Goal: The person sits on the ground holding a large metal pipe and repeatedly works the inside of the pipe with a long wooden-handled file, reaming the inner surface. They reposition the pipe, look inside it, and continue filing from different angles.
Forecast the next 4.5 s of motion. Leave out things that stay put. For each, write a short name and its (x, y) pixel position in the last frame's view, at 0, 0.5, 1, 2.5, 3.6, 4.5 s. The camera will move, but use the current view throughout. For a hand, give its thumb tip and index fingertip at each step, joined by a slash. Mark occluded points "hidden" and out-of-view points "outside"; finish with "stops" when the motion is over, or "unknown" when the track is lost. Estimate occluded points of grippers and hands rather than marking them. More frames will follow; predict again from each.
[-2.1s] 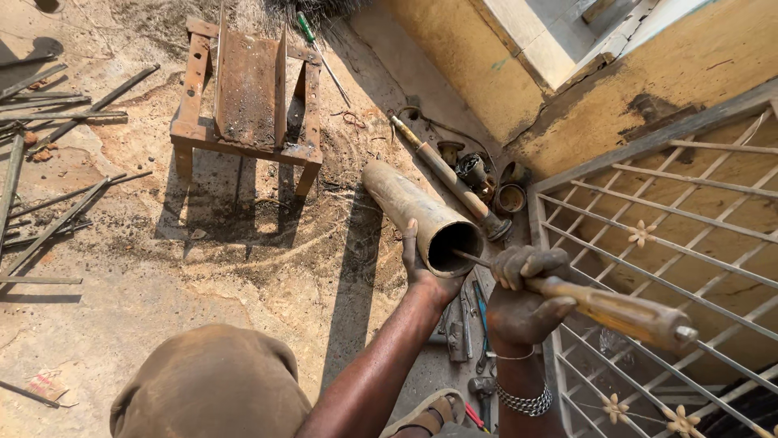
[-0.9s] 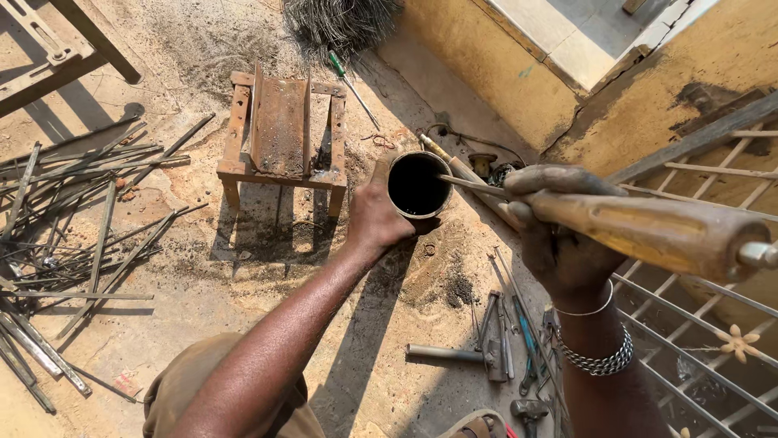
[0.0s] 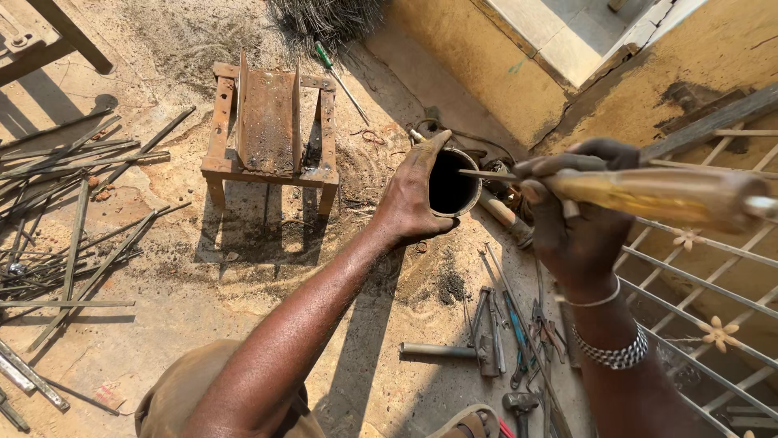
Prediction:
large metal pipe: (447, 183) (442, 177) (444, 186) (447, 197) (436, 186) (426, 183)
long file with yellow-brown handle: (583, 186) (616, 217) (635, 209) (554, 170) (587, 195) (607, 205)
left hand: (456, 214)/(446, 130) (448, 216)/(439, 132) (456, 229)/(444, 135) (461, 232)/(455, 150) (447, 231)/(437, 149) (433, 229)/(435, 133)
right hand: (529, 179)/(540, 175) (544, 185)/(554, 176) (527, 177)/(527, 177) (505, 181)/(496, 182) (505, 175)/(500, 173) (495, 172)/(494, 169)

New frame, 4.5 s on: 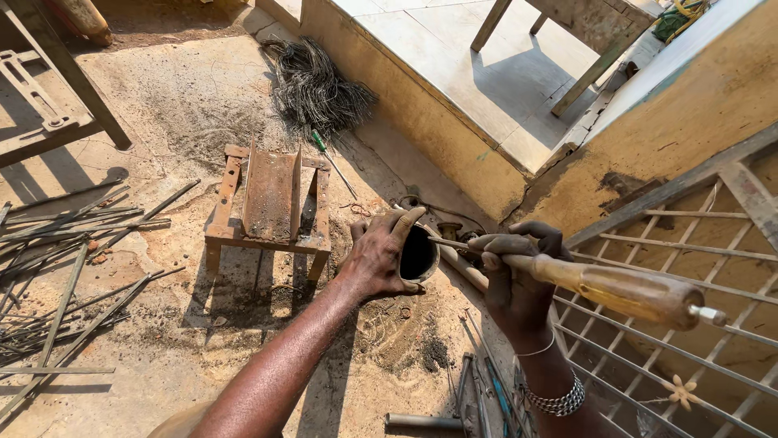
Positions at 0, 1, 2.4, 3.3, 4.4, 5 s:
large metal pipe: (411, 253) (410, 252) (402, 259) (404, 262) (396, 263) (396, 264)
long file with yellow-brown handle: (559, 271) (548, 260) (577, 276) (492, 260) (571, 284) (524, 279)
left hand: (417, 295)/(418, 211) (416, 299)/(425, 216) (428, 291)/(418, 220) (414, 297)/(411, 224) (428, 277)/(409, 219) (420, 303)/(404, 228)
right hand: (469, 244)/(468, 242) (467, 244)/(468, 241) (478, 249)/(481, 251) (442, 252)/(445, 252) (471, 251)/(467, 259) (465, 258)/(466, 269)

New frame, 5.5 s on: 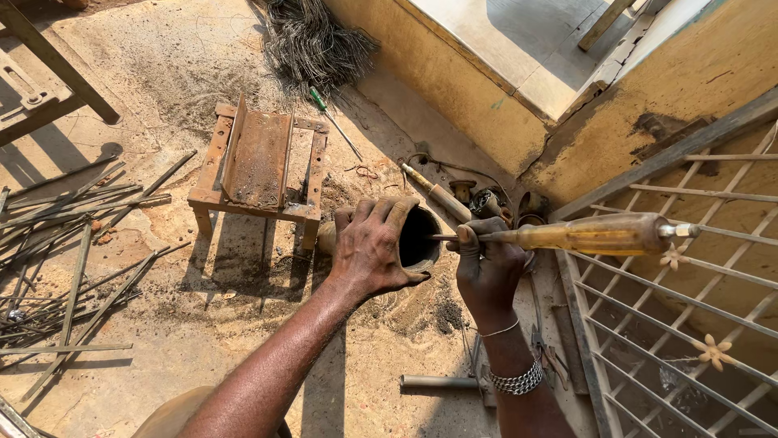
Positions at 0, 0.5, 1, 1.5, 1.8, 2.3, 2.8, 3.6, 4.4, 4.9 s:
large metal pipe: (395, 237) (392, 236) (387, 230) (381, 237) (388, 242) (389, 231) (357, 187) (366, 189) (365, 200) (397, 185)
long file with yellow-brown handle: (547, 236) (583, 250) (552, 234) (526, 205) (556, 217) (561, 241) (600, 254) (570, 223) (406, 313) (432, 324)
left hand: (427, 276)/(410, 197) (427, 276)/(409, 201) (421, 270)/(401, 193) (432, 276)/(417, 199) (435, 282)/(427, 208) (445, 262)/(426, 189) (382, 207)/(366, 136) (399, 166)/(382, 105) (402, 183)/(404, 119) (460, 161)/(428, 127)
right hand: (463, 228)/(463, 234) (493, 245)/(480, 248) (471, 236)/(466, 240) (459, 219)/(465, 229) (479, 222)/(479, 233) (497, 234)/(498, 250) (561, 245)/(546, 255) (555, 249)/(583, 204) (399, 316)/(400, 303) (417, 313)/(423, 316)

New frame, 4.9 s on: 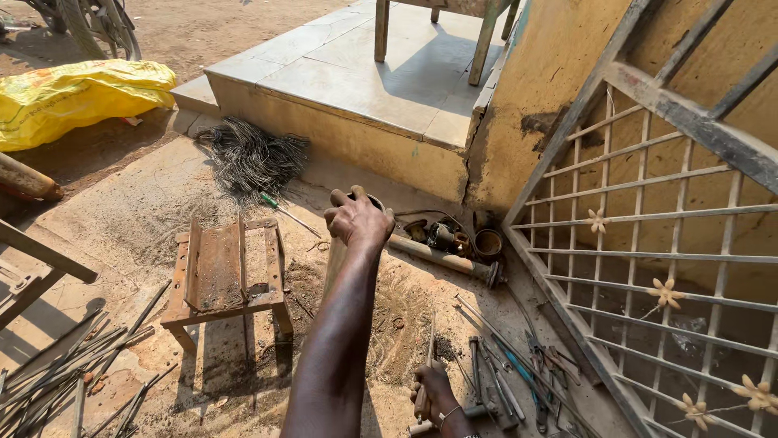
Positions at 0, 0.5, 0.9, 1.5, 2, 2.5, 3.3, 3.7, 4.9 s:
large metal pipe: (343, 249) (356, 279) (356, 264) (391, 254) (443, 304) (497, 335) (488, 332) (457, 339) (474, 335)
long file with yellow-brown handle: (428, 367) (435, 357) (470, 296) (433, 196) (534, 244) hidden hidden (572, 255) hidden
left hand: (388, 211)/(352, 193) (349, 276)/(395, 232) (382, 237)/(367, 191) (407, 266)/(364, 212) (337, 367)/(333, 315) (342, 363)/(355, 347) (318, 384)/(319, 366) (356, 365)/(360, 356) (342, 373)/(345, 355)
right hand: (410, 361)/(417, 362) (427, 365)/(436, 344) (460, 320)/(461, 300) (417, 240)/(436, 229) (513, 263)/(526, 259) (583, 309)/(586, 308) (573, 303)/(575, 302) (553, 305)/(556, 294) (566, 326)/(572, 320)

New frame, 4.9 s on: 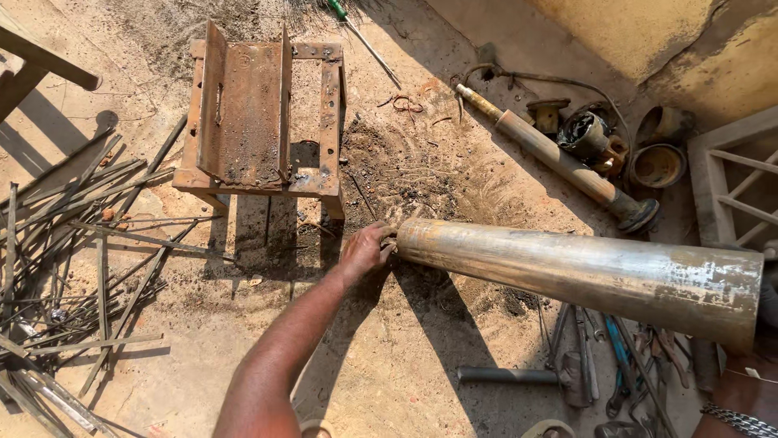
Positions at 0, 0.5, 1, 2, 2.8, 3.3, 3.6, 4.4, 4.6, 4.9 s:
large metal pipe: (574, 270) (580, 277) (554, 264) (469, 222) (452, 184) (452, 175) (419, 193) (469, 202) (461, 200) (478, 180)
long file with yellow-brown handle: hidden hidden hidden (562, 129) outside outside outside (594, 423) (613, 368) (683, 305)
thin dark metal strip: (387, 240) (371, 241) (251, 206) stops
left hand: (393, 251)/(400, 233) (340, 250)/(346, 247) (319, 248)/(343, 235) (472, 289)/(461, 163) (493, 233)/(427, 113) (486, 214)/(417, 107) (425, 222)/(414, 99) (527, 196)/(468, 64) (523, 178)/(446, 60) (538, 159)/(439, 60)

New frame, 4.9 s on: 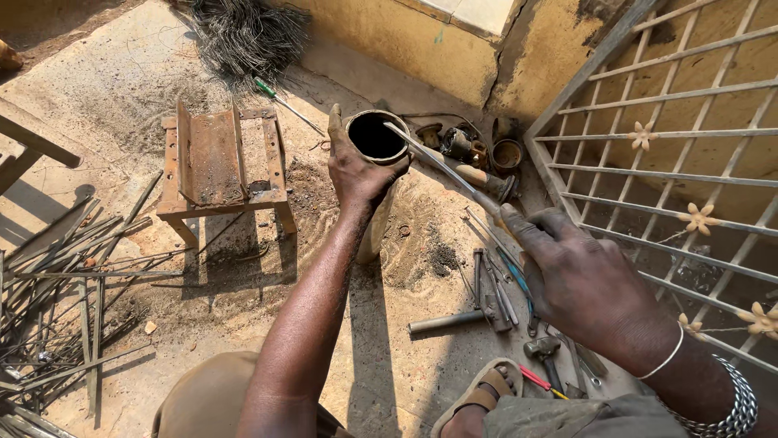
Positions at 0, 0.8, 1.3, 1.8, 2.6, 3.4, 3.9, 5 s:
large metal pipe: (376, 176) (363, 189) (358, 191) (357, 183) (354, 182) (353, 176) (331, 173) (347, 170)
long file with yellow-brown handle: (480, 197) (481, 195) (466, 199) (463, 191) (467, 183) (448, 206) (453, 174) (462, 201)
left hand: (409, 156)/(332, 107) (381, 179)/(366, 115) (388, 172)/(354, 121) (360, 178)/(375, 116) (362, 188)/(373, 119) (386, 168)/(338, 115) (330, 185)/(346, 115) (363, 183)/(361, 116)
right hand: (522, 274)/(511, 223) (516, 244)/(498, 210) (516, 241)/(502, 200) (508, 244)/(491, 204) (521, 232)/(506, 199) (506, 274)/(497, 227) (513, 211)/(488, 180) (519, 255)/(506, 215)

